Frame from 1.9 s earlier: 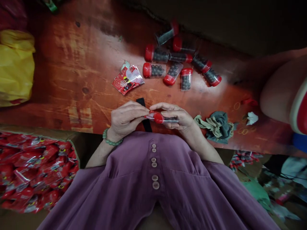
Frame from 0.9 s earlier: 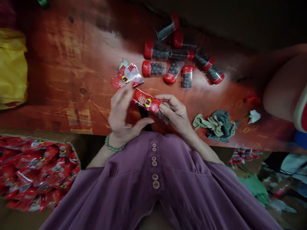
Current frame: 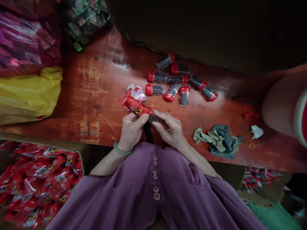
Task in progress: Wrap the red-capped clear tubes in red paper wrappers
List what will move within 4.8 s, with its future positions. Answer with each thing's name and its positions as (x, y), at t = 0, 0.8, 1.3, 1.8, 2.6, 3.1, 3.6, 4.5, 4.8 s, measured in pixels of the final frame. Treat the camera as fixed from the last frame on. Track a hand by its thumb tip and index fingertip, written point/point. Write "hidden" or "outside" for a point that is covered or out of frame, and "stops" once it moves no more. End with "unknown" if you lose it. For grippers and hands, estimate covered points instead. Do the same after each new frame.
red-capped clear tube of dark beads: (152, 116) (150, 113) (148, 116) (149, 116) (56, 161) hidden hidden hidden hidden
red-capped clear tube of dark beads: (172, 92) (172, 92) (172, 92) (172, 92) (172, 92) (172, 92) (173, 90) (178, 105) (173, 104)
red printed wrapper: (139, 107) (138, 103) (138, 108) (145, 113) (55, 161) hidden hidden hidden hidden
left hand: (150, 113)/(148, 111) (147, 110)/(145, 108) (148, 113)/(147, 112) (154, 120)/(156, 118) (82, 157)/(79, 161) (82, 137)/(67, 125) (133, 105)/(138, 102) (137, 100)/(137, 100) (134, 99)/(135, 98)
right hand: (153, 123)/(151, 113) (150, 121)/(151, 106) (150, 125)/(150, 114) (153, 127)/(157, 114) (141, 129)/(143, 120) (141, 102)/(135, 99) (147, 103)/(148, 100) (180, 108)/(176, 101) (177, 109)/(168, 109)

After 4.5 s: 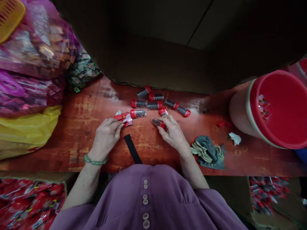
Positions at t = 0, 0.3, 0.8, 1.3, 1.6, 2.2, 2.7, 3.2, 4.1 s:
red-capped clear tube of dark beads: (159, 124) (155, 123) (147, 122) (153, 136) (151, 143) (149, 143) (147, 141) (135, 136) (139, 131)
red printed wrapper: (120, 117) (121, 117) (122, 116) (133, 130) (136, 135) (137, 138) (138, 137) (122, 130) (131, 121)
left hand: (123, 124)/(124, 123) (121, 123)/(122, 122) (120, 122)/(121, 124) (131, 134)/(134, 133) (134, 140)/(138, 138) (139, 144)/(144, 138) (141, 145)/(137, 131) (130, 132)/(131, 134) (137, 126)/(136, 127)
right hand: (160, 126)/(155, 121) (157, 127)/(150, 128) (143, 124)/(141, 118) (149, 129)/(145, 128) (145, 137)/(139, 130) (144, 137)/(141, 137) (145, 132)/(145, 134) (136, 142)/(132, 133) (137, 139)/(136, 123)

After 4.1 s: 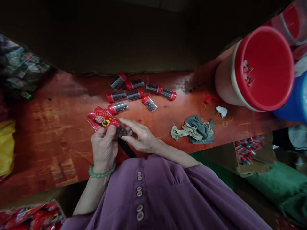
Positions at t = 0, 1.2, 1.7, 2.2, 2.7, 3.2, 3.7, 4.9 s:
red-capped clear tube of dark beads: (120, 130) (120, 139) hidden hidden hidden hidden hidden hidden
red-capped clear tube of dark beads: (118, 108) (118, 108) (118, 108) (114, 115) (117, 116) stops
red-capped clear tube of dark beads: (116, 96) (116, 96) (116, 96) (110, 105) (111, 108) stops
red printed wrapper: (106, 121) (114, 138) hidden hidden hidden hidden hidden hidden
left hand: (115, 126)/(115, 125) (124, 144)/(127, 144) unknown
right hand: (121, 138)/(115, 120) (123, 150)/(125, 138) (109, 118)/(112, 108) (107, 116)/(104, 99) (125, 90)/(121, 87) (147, 85)/(143, 86) (201, 89)/(199, 89) (145, 107)/(150, 98)

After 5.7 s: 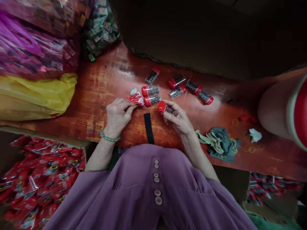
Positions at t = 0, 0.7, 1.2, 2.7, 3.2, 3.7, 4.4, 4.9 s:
red-capped clear tube of dark beads: (166, 109) (155, 113) (142, 110) (146, 122) (146, 125) (142, 119) (139, 120) (143, 126)
red printed wrapper: (134, 98) (129, 101) (131, 109) (142, 123) (142, 125) (133, 120) (128, 114) (142, 122)
left hand: (135, 104)/(135, 106) (131, 107)/(134, 105) (130, 111)/(131, 110) (142, 126)/(144, 123) (143, 128)/(144, 123) (143, 131)/(134, 108) (136, 117)/(136, 116) (147, 132)/(150, 132)
right hand: (163, 113)/(161, 102) (154, 117)/(147, 103) (140, 109)/(135, 104) (144, 124)/(138, 120) (146, 124)/(139, 122) (141, 124)/(137, 115) (142, 126)/(141, 115) (146, 132)/(148, 121)

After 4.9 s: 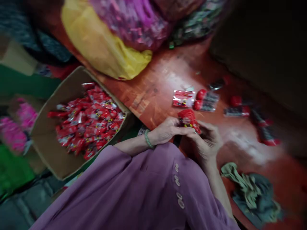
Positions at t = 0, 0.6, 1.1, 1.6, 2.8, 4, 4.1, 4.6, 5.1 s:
red-capped clear tube of dark beads: (205, 106) (205, 106) (203, 105) (205, 105) (206, 135) (196, 116) (195, 116) (197, 118) (199, 115)
red printed wrapper: hidden hidden (181, 93) (186, 94) (191, 126) (184, 106) (184, 104) (190, 103) (189, 104)
left hand: (196, 131)/(193, 133) (112, 112)/(102, 94) (182, 105)/(186, 103) (186, 100)/(183, 102) (188, 126)/(192, 127) (192, 114)/(190, 113) (192, 111)/(188, 111) (195, 110)/(191, 110) (196, 112)/(195, 113)
right hand: (185, 131)/(193, 122) (188, 120)/(187, 118) (200, 112)/(201, 104) (203, 107)/(201, 101) (203, 129)/(193, 123) (189, 122)/(192, 110) (186, 123)/(190, 109) (187, 125)/(195, 109) (186, 120)/(194, 106)

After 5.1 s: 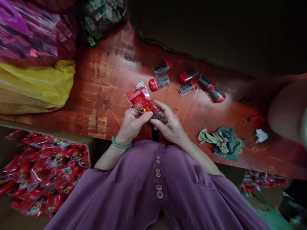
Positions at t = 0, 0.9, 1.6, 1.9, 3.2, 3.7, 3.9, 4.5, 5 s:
red-capped clear tube of dark beads: (156, 113) (151, 121) hidden hidden hidden hidden hidden hidden hidden
red-capped clear tube of dark beads: (159, 83) (159, 83) (159, 83) (159, 83) (160, 93) (171, 109) (174, 112) (167, 128) (167, 128)
red printed wrapper: (143, 105) (145, 117) hidden hidden hidden hidden hidden hidden hidden
red printed wrapper: hidden hidden hidden hidden (139, 91) (154, 110) (157, 117) (157, 128) (157, 129)
left hand: (152, 112)/(154, 110) (149, 122)/(151, 120) unknown
right hand: (149, 121)/(150, 102) (149, 132)/(149, 115) (145, 121)/(143, 110) (147, 100)/(141, 98) (161, 88)/(156, 84) (171, 108)/(166, 97) (171, 116)/(168, 102) (163, 132)/(155, 123) (163, 133)/(160, 127)

